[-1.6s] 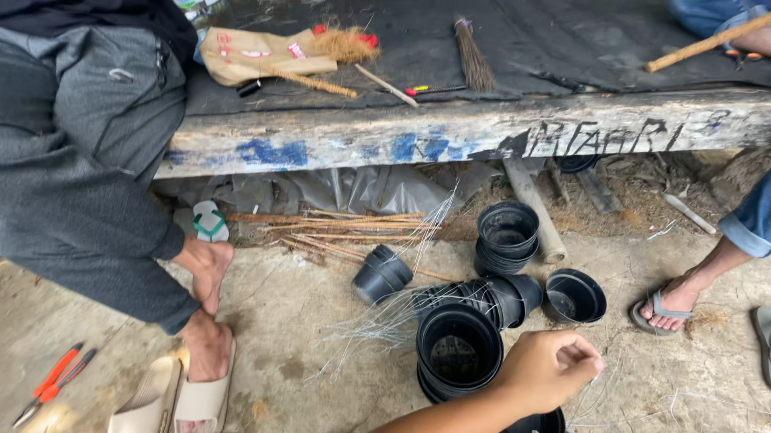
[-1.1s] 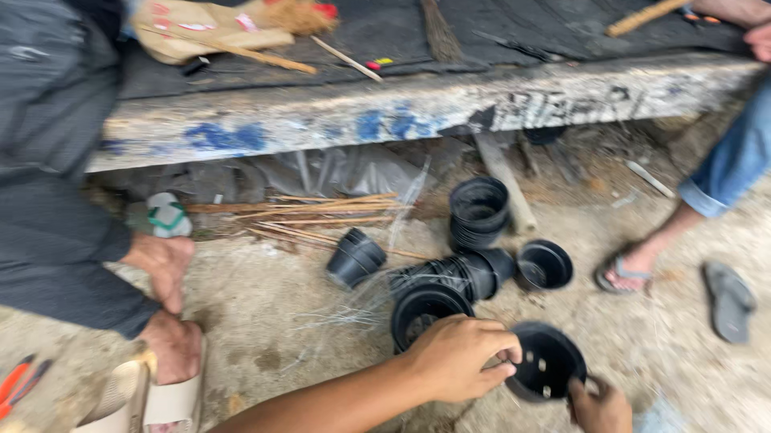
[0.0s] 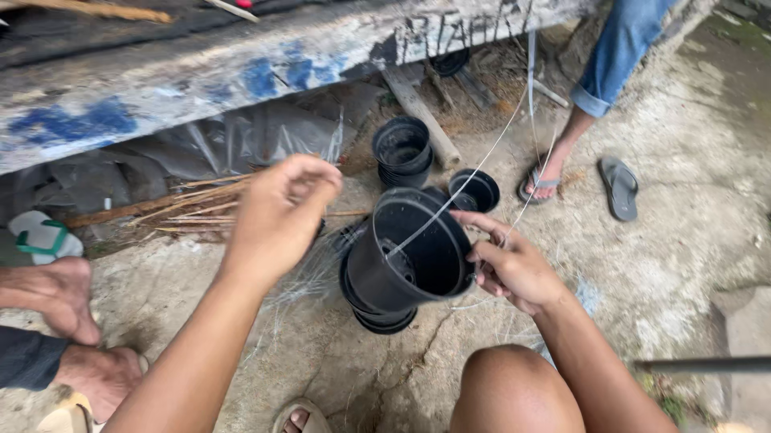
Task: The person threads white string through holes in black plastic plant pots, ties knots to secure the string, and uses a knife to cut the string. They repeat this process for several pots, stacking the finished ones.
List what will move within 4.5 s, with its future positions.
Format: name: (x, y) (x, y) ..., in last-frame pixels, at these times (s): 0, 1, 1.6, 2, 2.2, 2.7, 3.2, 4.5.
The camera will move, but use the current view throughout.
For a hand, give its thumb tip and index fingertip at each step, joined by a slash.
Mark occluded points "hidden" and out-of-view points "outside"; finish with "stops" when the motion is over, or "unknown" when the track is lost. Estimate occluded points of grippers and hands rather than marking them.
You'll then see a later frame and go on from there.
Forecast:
black plastic plant pot: (412, 249) (278, 231) (332, 204) (325, 173) (343, 166) (353, 233) (281, 184) (286, 121)
knife with black handle: outside outside outside (438, 17) (436, 104) (392, 123) (452, 184) (429, 240)
white wire hanger string: (494, 147) (158, 143) hidden hidden hidden (317, 91) (198, 98) (8, 203)
left hand: (338, 187)/(341, 182) (230, 238)/(223, 215) (292, 234)/(290, 233) (319, 168)/(305, 168) (355, 167)/(332, 160) (375, 223)/(357, 204) (289, 208)/(289, 182) (323, 182)/(323, 148)
right hand: (473, 253)/(454, 214) (431, 81)/(431, 70) outside (454, 38)/(445, 44) (446, 140)/(436, 141) (392, 191)/(397, 199) (475, 240)/(462, 230) (441, 268)/(442, 285)

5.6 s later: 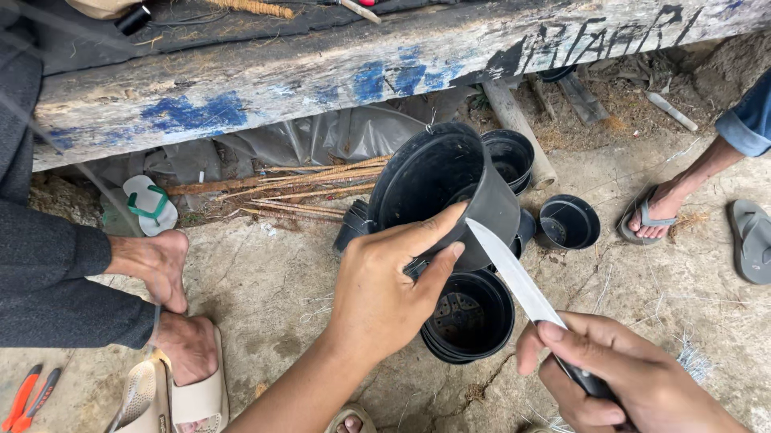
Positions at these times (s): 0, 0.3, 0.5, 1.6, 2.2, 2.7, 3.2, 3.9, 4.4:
black plastic plant pot: (446, 198) (452, 197) (470, 206) (389, 262) (384, 244) (436, 259) (453, 240) (524, 305) (548, 327)
knife with black handle: (536, 307) (539, 311) (609, 267) (621, 238) (547, 113) outside outside outside outside
white wire hanger string: (78, 168) (386, 110) (282, 64) (459, 152) (324, 42) (372, 12) (488, 92) (612, 89) outside
left hand: (459, 250)/(462, 201) (444, 243)/(444, 197) (434, 244)/(439, 198) (343, 254)/(352, 249) (318, 253)/(322, 256) (371, 264)/(381, 267) (403, 245)/(411, 249) (464, 284)/(476, 289) (507, 294)/(517, 298)
right hand: (556, 328)/(533, 359) (551, 329)/(534, 341) (599, 310)/(575, 296) (613, 258)/(601, 238) (540, 162)/(543, 129) outside unknown

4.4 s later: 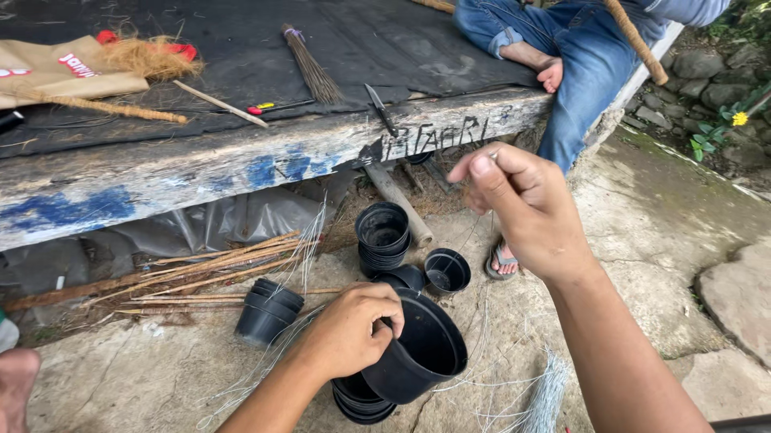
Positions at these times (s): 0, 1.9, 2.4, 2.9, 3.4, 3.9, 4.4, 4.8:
black plastic plant pot: (416, 346) (431, 260) (433, 252) (384, 263) (343, 258) (335, 269) (374, 283) (388, 326)
white wire hanger string: (492, 168) (469, 141) (441, 131) (415, 122) (387, 156) (368, 265) (431, 223) (386, 186)
left hand: (383, 327)/(391, 329) (468, 303)/(469, 318) (465, 325)/(456, 318) (409, 294)/(413, 280) (355, 292)/(358, 288) (347, 297)/(346, 285) (358, 324)/(377, 320) (394, 377)/(385, 360)

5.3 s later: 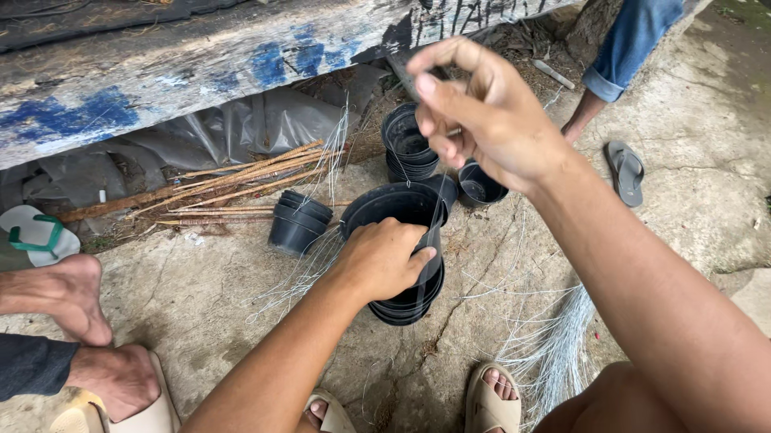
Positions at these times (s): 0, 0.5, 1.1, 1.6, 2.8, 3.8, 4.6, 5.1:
black plastic plant pot: (395, 229) (399, 231) (397, 214) (404, 204) (412, 211) (390, 192) (386, 179) (387, 180)
white wire hanger string: (428, 150) (403, 137) (372, 163) (377, 178) (337, 108) (382, 120) (394, 130) (374, 207)
left hand: (432, 255)/(420, 250) (426, 250)/(424, 245) (438, 235)/(428, 229) (436, 234)/(427, 232) (429, 227)/(417, 222) (429, 228)/(411, 232) (416, 211)/(403, 225) (427, 210)/(411, 209)
right hand: (421, 86)/(413, 81) (422, 220)/(422, 238) (413, 174)/(410, 157) (369, 205)/(347, 186) (425, 245)/(433, 262) (365, 197)/(341, 166) (355, 197)/(354, 155) (322, 294)/(312, 322)

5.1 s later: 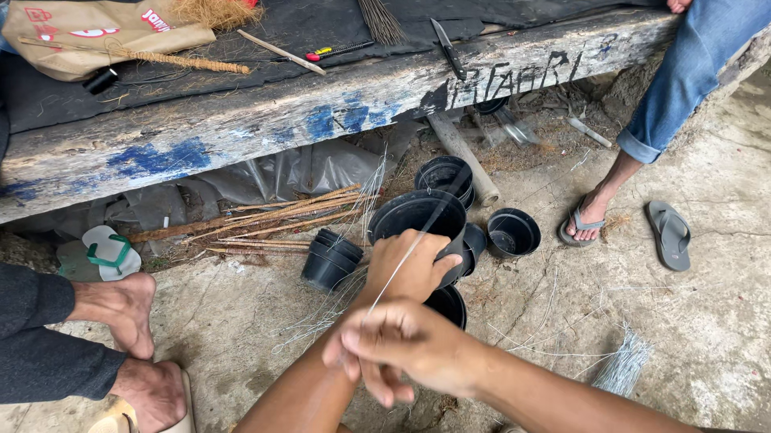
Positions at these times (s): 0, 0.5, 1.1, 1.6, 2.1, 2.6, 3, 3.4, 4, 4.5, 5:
black plastic plant pot: (418, 231) (422, 273) (443, 309) (445, 304) (450, 304) (458, 300) (464, 302) (456, 295) (442, 284) (424, 277) (435, 274)
white wire hanger string: (404, 259) (393, 266) (503, 165) (511, 164) (512, 162) (520, 155) (525, 151) (510, 158) (488, 160) (473, 152) (452, 131)
left hand: (454, 262)/(439, 259) (435, 273)/(426, 265) (454, 298)/(442, 296) (461, 292)/(450, 286) (462, 294)/(456, 282) (463, 295)/(465, 280) (468, 296)/(464, 271) (468, 290)/(471, 272) (465, 292)/(465, 278) (456, 296)/(457, 281) (455, 284)/(456, 278)
right hand: (350, 335)/(338, 361) (418, 401)/(432, 431) (481, 258)/(470, 272) (481, 266)/(470, 274) (482, 270)/(473, 277) (494, 263)/(483, 273) (499, 263)/(488, 273) (486, 271)/(479, 274) (464, 281)/(459, 273) (460, 292)/(456, 281) (455, 279)/(461, 272)

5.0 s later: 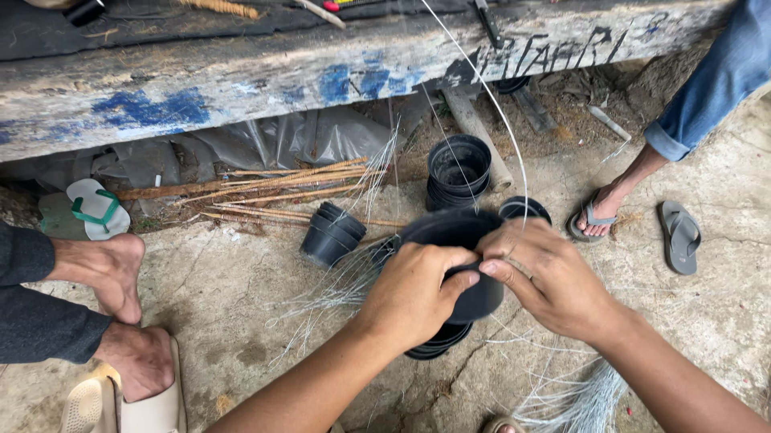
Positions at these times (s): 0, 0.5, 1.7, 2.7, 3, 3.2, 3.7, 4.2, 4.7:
black plastic plant pot: (458, 262) (472, 301) (459, 301) (455, 336) (457, 339) (459, 336) (467, 325) (462, 319) (465, 312)
white wire hanger string: (494, 102) (426, 120) (396, 160) (364, 174) (367, 157) (377, 138) (397, 136) (379, 127) (377, 138)
left hand: (480, 276)/(480, 268) (476, 272)/(479, 260) (417, 212)/(405, 203) (288, 59)/(319, 70) (304, 32)/(329, 43) (310, 2)/(335, 17) outside outside outside
right hand: (480, 270)/(485, 262) (468, 276)/(469, 269) (454, 288)/(464, 282) (444, 311)/(447, 291) (448, 309)/(455, 301) (457, 301)/(466, 295) (475, 307)/(484, 301) (467, 309)/(476, 304) (470, 312)/(479, 306)

